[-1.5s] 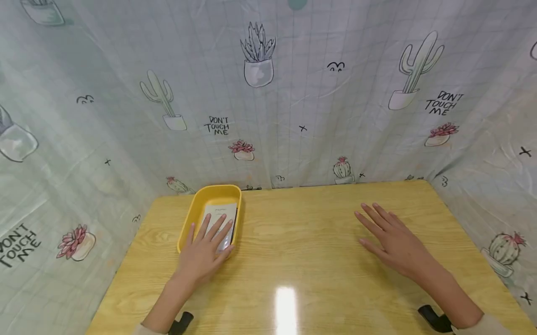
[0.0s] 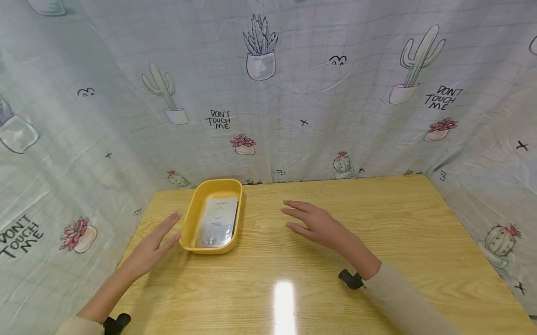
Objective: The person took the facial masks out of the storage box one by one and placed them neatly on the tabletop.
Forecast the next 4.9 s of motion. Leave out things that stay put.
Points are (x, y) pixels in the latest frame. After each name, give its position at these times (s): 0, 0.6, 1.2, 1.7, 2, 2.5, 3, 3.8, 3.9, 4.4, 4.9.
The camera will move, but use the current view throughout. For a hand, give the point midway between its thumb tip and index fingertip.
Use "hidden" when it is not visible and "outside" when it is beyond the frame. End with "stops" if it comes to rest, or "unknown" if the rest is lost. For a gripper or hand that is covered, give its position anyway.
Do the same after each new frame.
silver-white facial mask packet: (218, 221) (218, 221) (218, 221) (218, 221) (218, 221) (218, 221) (215, 223) (210, 213) (209, 210) (209, 214) (208, 216)
right hand: (283, 219) (252, 209) (226, 206) (217, 200) (214, 199) (216, 205) (213, 205) (211, 196) (210, 196) (211, 200) (210, 206)

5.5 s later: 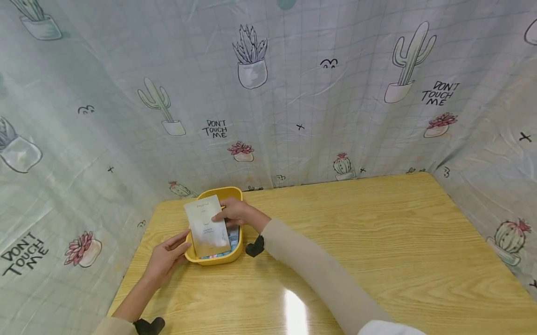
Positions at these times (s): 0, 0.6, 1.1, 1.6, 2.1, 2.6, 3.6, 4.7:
silver-white facial mask packet: (207, 226) (207, 228) (208, 222) (214, 211) (225, 196) (239, 191) (265, 183) (283, 195)
right hand: (207, 216) (207, 226) (211, 218) (223, 213) (234, 198) (249, 194) (272, 183) (292, 197)

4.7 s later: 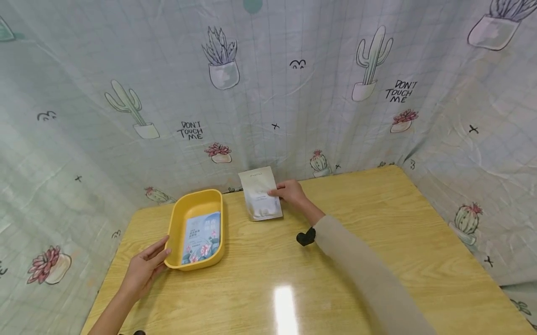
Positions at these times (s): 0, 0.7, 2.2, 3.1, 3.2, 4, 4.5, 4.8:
silver-white facial mask packet: (261, 194) (266, 200) (264, 204) stops
right hand: (271, 195) (279, 202) (277, 200) (275, 198) (274, 197) (233, 199) (213, 209) (205, 209)

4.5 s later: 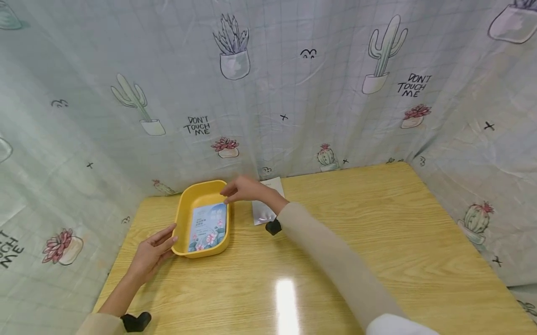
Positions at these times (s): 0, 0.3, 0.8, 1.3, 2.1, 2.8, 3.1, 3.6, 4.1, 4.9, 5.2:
blue floral facial mask packet: (207, 227) (207, 227) (207, 227) (207, 227) (206, 219) (204, 219) (205, 217) (204, 218) (201, 216) (199, 209) (196, 209)
left hand: (171, 232) (172, 228) (173, 224) (173, 225) (172, 220) stops
right hand: (220, 199) (213, 200) (203, 198) (200, 201) (208, 205) (207, 206) (207, 206) (203, 205) (198, 201) (197, 186) (194, 185)

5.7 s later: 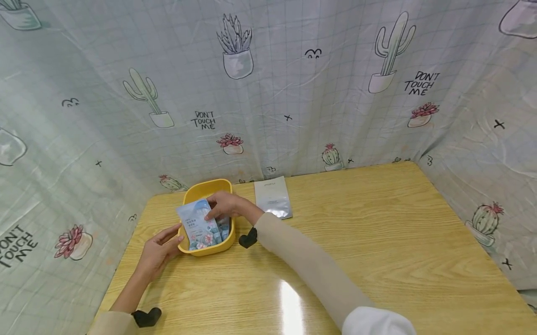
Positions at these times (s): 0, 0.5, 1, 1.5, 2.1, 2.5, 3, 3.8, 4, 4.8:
blue floral facial mask packet: (200, 224) (200, 219) (204, 209) (206, 205) (209, 204) (210, 202) (221, 199) (238, 189) (247, 187) (277, 182)
right hand: (200, 217) (202, 211) (208, 202) (211, 201) (214, 199) (222, 198) (229, 197) (244, 186) (252, 185) (283, 178)

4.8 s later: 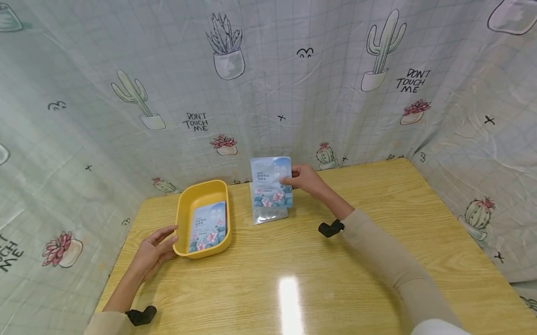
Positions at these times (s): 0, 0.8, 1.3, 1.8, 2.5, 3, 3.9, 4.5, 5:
blue floral facial mask packet: (272, 182) (284, 178) (287, 177) (293, 177) (306, 187) (306, 189) (306, 191) stops
right hand: (278, 179) (291, 174) (294, 174) (300, 173) (311, 183) (311, 185) (313, 187) (317, 191) (313, 186)

